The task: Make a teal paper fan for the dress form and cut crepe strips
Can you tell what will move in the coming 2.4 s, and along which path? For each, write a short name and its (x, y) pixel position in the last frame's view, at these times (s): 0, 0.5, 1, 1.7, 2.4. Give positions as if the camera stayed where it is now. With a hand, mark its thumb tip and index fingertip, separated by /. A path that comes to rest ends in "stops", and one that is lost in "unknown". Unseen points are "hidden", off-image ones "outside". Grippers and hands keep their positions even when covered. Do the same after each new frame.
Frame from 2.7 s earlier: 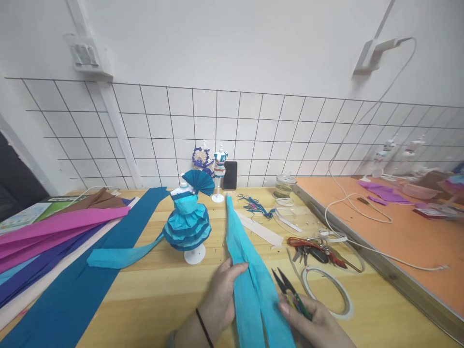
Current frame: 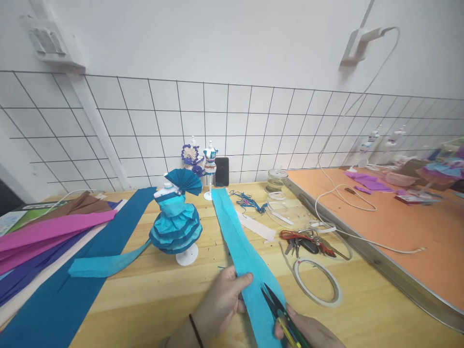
left hand: (261, 274)/(264, 277) (266, 281)/(262, 278) (266, 285)/(262, 276) stops

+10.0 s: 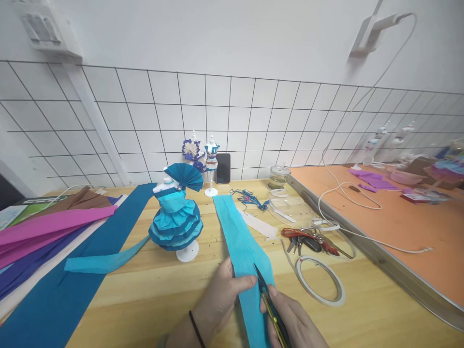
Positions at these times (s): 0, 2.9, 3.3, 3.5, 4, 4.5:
long turquoise crepe paper strip: (246, 261) (242, 261) (242, 260) (242, 260) (236, 263) (239, 262)
left hand: (262, 279)/(257, 266) (261, 278)/(259, 273) (262, 279)/(258, 269) (263, 279)/(257, 270) (249, 269)/(246, 264) (255, 274)/(255, 268)

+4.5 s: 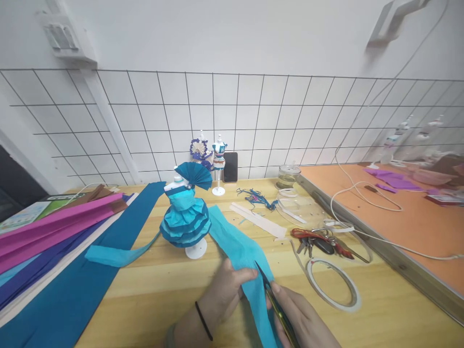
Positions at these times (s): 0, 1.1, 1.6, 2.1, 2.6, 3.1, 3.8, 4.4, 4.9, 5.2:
long turquoise crepe paper strip: (248, 261) (248, 262) (249, 264) (250, 267) (250, 267) (250, 267) (252, 270) (254, 274) stops
black and green thread snips: (276, 304) (276, 303) (276, 306) (274, 300) (273, 297) (272, 298) (273, 299) (271, 296) stops
left hand: (265, 273)/(264, 268) (264, 276)/(260, 266) (254, 262)/(253, 257) (258, 271)/(257, 258) (260, 273)/(259, 259) (262, 275)/(260, 260) (256, 266)/(253, 254) (260, 270)/(257, 255) (260, 271)/(257, 256) (257, 267)/(256, 255)
right hand: (272, 281)/(266, 310) (268, 279)/(268, 312) (270, 283)/(268, 312) (267, 276)/(273, 317) (264, 273)/(279, 328) (263, 275)/(267, 310) (264, 277)/(270, 315) (261, 275)/(271, 322) (263, 272)/(251, 284) (262, 276)/(253, 294)

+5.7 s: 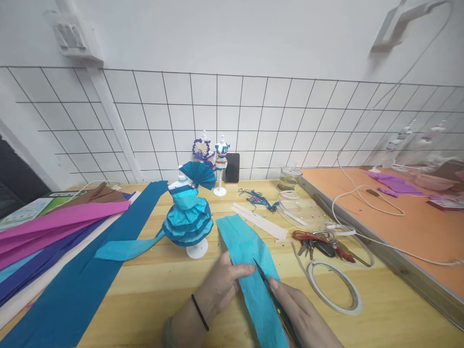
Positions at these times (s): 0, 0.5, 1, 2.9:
left hand: (260, 269)/(257, 255) (264, 274)/(260, 257) (265, 274)/(261, 258) (244, 253)/(240, 240)
right hand: (269, 280)/(259, 285) (265, 274)/(263, 303) (266, 274)/(262, 297) unknown

